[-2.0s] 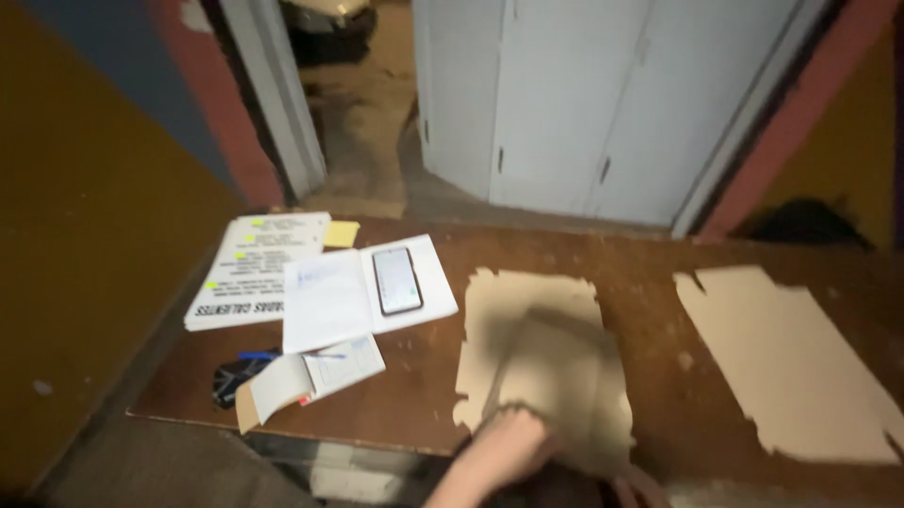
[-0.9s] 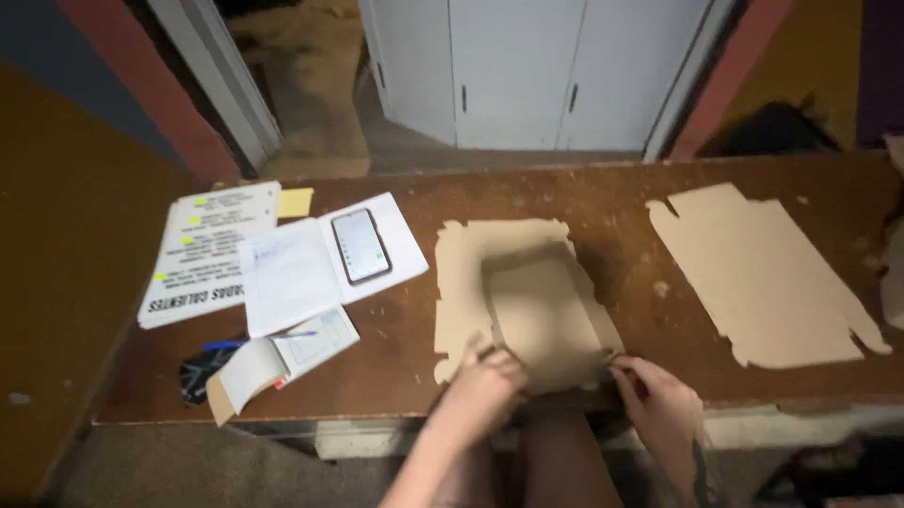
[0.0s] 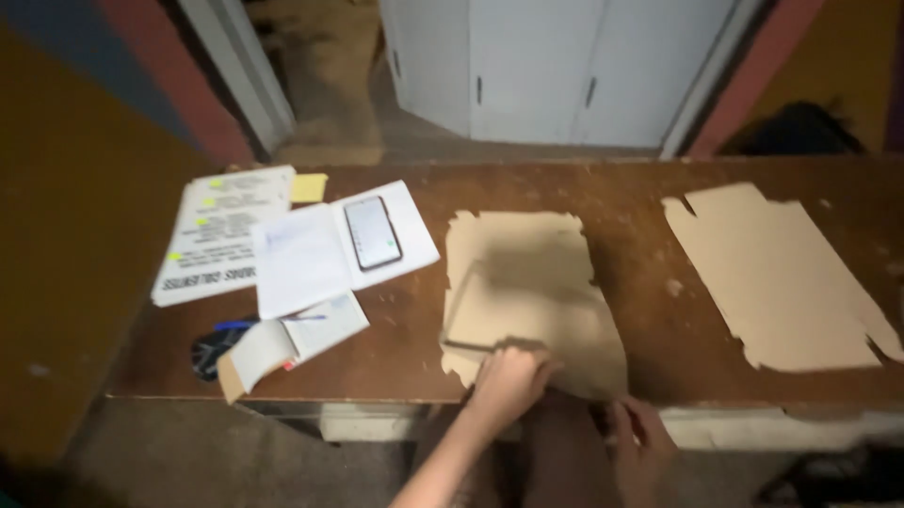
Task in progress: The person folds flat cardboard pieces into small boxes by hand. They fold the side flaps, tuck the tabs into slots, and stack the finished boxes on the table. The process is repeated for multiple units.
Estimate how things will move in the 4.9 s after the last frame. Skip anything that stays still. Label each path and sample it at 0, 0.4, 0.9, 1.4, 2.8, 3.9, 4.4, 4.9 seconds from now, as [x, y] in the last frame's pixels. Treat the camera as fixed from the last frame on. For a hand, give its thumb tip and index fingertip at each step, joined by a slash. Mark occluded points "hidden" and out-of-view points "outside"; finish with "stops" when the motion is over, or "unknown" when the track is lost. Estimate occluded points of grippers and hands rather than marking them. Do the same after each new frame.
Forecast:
brown cardboard box tray: [534, 322] [528, 325] [529, 327] [525, 325] [633, 222] stops
left hand: [559, 365]/[544, 372] [547, 371]/[544, 376] [549, 365]/[543, 368] [545, 385]/[550, 378] [536, 395]/[510, 326] [530, 388]/[514, 355] stops
right hand: [621, 409]/[616, 403] [586, 394]/[583, 386] [598, 386]/[595, 385] [602, 388]/[599, 372] [565, 368]/[571, 324] [733, 315]/[753, 298] [729, 320]/[747, 295] [726, 317]/[736, 304]

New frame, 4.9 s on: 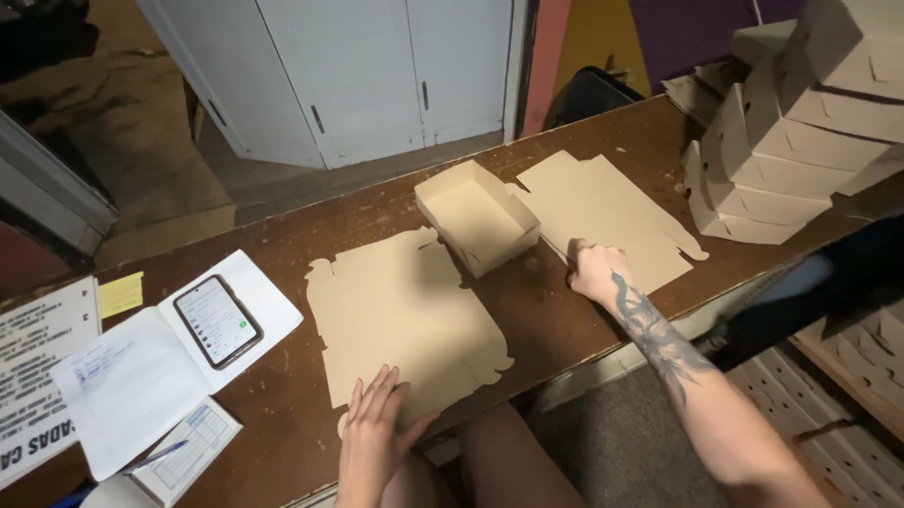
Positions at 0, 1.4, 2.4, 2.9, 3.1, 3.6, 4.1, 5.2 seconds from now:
foldable brown cardboard box blank: [607, 223] [399, 356] [400, 343] [394, 351] [396, 349] [392, 352] [385, 360] [392, 354]
left hand: [433, 418]/[407, 391] [354, 420]/[327, 389] [365, 439]/[354, 446] [321, 435]/[331, 423] [325, 436]/[333, 423] [358, 444]/[328, 427] [382, 471]/[383, 462] [382, 452]/[383, 454]
right hand: [579, 272]/[583, 258] [443, 444]/[429, 408] [454, 402]/[457, 382] [355, 481]/[334, 432] [379, 479]/[382, 412] [434, 413]/[427, 386] [443, 436]/[448, 443] [476, 383]/[497, 386]

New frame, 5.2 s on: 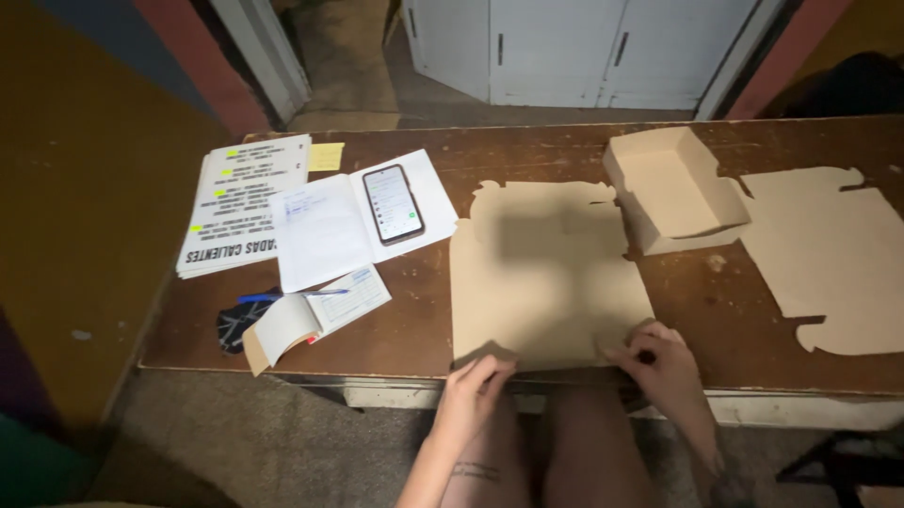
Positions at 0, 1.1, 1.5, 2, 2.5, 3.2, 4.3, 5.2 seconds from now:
foldable brown cardboard box blank: [548, 289] [568, 324] [563, 317] [562, 319] [564, 319] [560, 316] [556, 324] [540, 315]
left hand: [509, 371]/[510, 373] [512, 389]/[518, 386] [494, 395]/[497, 398] [483, 364]/[463, 367] [463, 323]/[461, 331] [461, 323]/[457, 334] [559, 391]/[569, 381] [533, 382]/[547, 368]
right hand: [608, 354]/[629, 366] [531, 418]/[533, 412] [567, 411]/[563, 370] [615, 379]/[612, 370] [513, 371]/[518, 324] [621, 394]/[630, 336] [640, 379]/[671, 319] [632, 414]/[627, 372]

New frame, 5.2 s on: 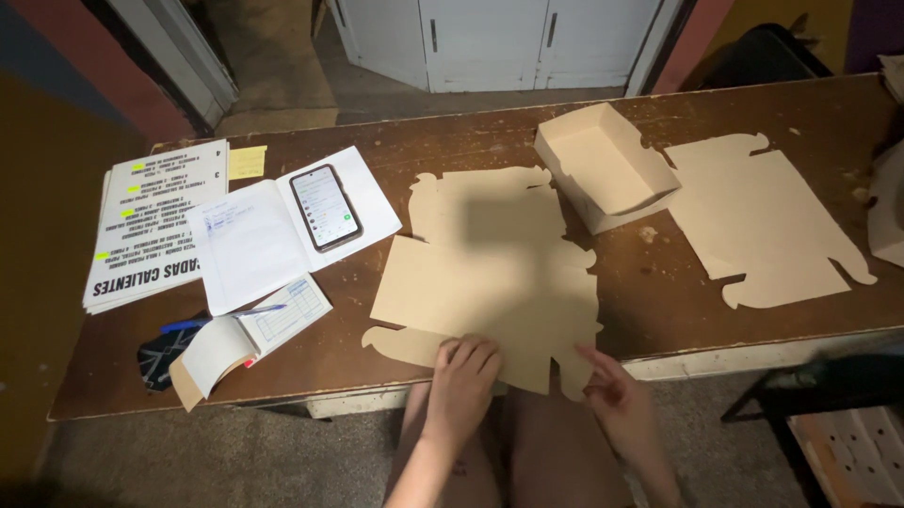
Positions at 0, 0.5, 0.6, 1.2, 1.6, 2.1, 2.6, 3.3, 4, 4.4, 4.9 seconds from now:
foldable brown cardboard box blank: [487, 308] [486, 310] [486, 309] [514, 306] [504, 304] [502, 293] [498, 292] [497, 291] [513, 305] [504, 331] [494, 308]
left hand: [486, 377]/[498, 361] [483, 383]/[498, 362] [482, 382]/[496, 363] [418, 367]/[462, 335] [465, 408]/[466, 403] [446, 344]/[436, 353] [439, 344]/[433, 354] [439, 350]/[433, 351] [445, 377]/[459, 354] [430, 406]/[439, 399] [430, 365]/[420, 375]
right hand: [584, 394]/[576, 353] [569, 348]/[588, 350] [574, 342]/[592, 333] [593, 371]/[576, 353] [553, 394]/[540, 376] [510, 342]/[512, 316] [513, 387]/[518, 324] [570, 337]/[581, 332] [531, 428]/[522, 417] [492, 436]/[474, 395] [561, 336]/[566, 332]

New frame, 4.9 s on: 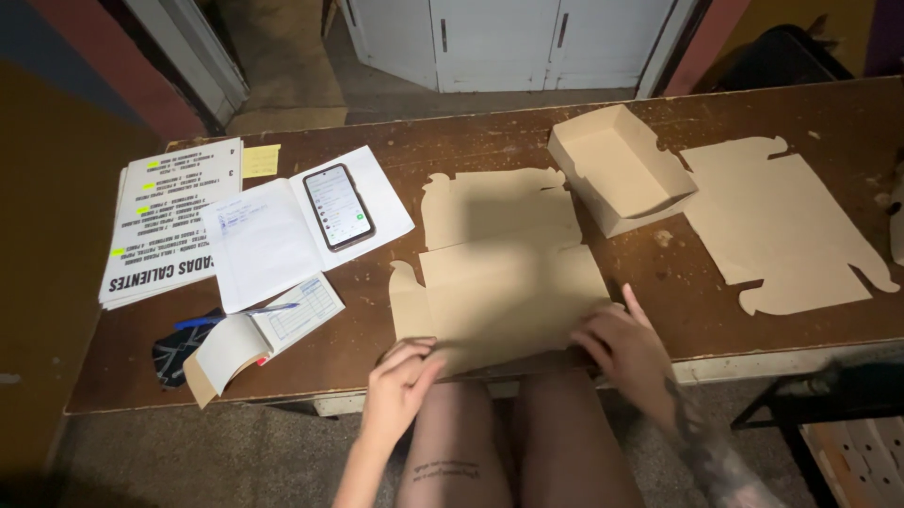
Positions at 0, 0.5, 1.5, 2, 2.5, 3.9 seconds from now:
foldable brown cardboard box blank: [508, 308] [507, 305] [508, 296] [515, 296] [507, 297] [528, 290]
left hand: [444, 364]/[434, 374] [408, 332]/[419, 346] [470, 360]/[456, 335] [564, 340]/[551, 349] [553, 344]/[550, 351] [539, 356]/[523, 357]
right hand: [576, 338]/[581, 333] [449, 381]/[445, 344] [615, 358]/[621, 331] [607, 363]/[604, 351] [575, 353]/[570, 350] [595, 368]/[590, 364]

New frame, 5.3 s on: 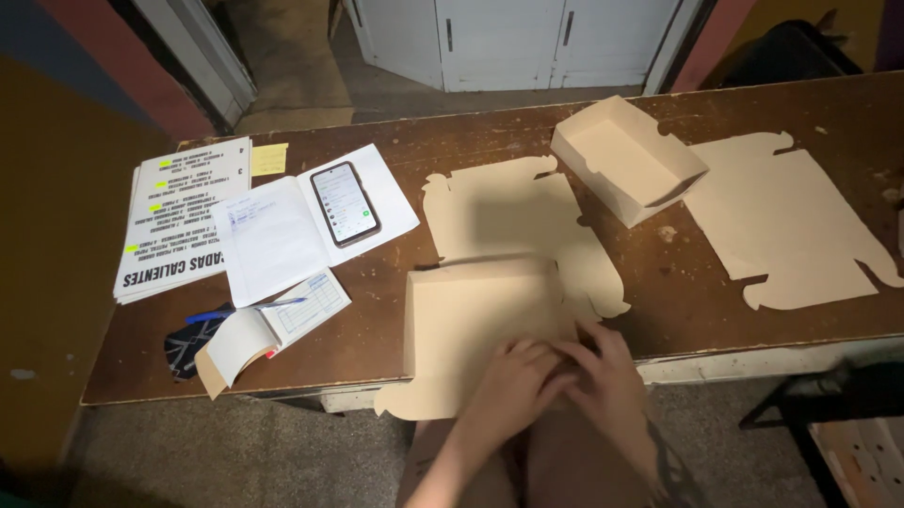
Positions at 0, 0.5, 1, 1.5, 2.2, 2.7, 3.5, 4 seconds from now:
foldable brown cardboard box blank: [483, 336] [507, 311] [493, 307] [483, 303] [500, 284] [513, 289] [507, 280] [518, 276]
left hand: [570, 383]/[568, 361] [540, 352]/[529, 355] [542, 335]/[525, 347] [540, 330]/[533, 337] [531, 359]/[526, 339] [512, 359]/[498, 361] [507, 340]/[502, 345] [509, 358]/[490, 306]
right hand: [567, 380]/[558, 339] [596, 350]/[590, 354] [570, 344]/[574, 343] [553, 340]/[556, 338] [562, 352]/[543, 289] [552, 382]/[554, 369] [538, 355]/[540, 350] [633, 262]/[636, 240]

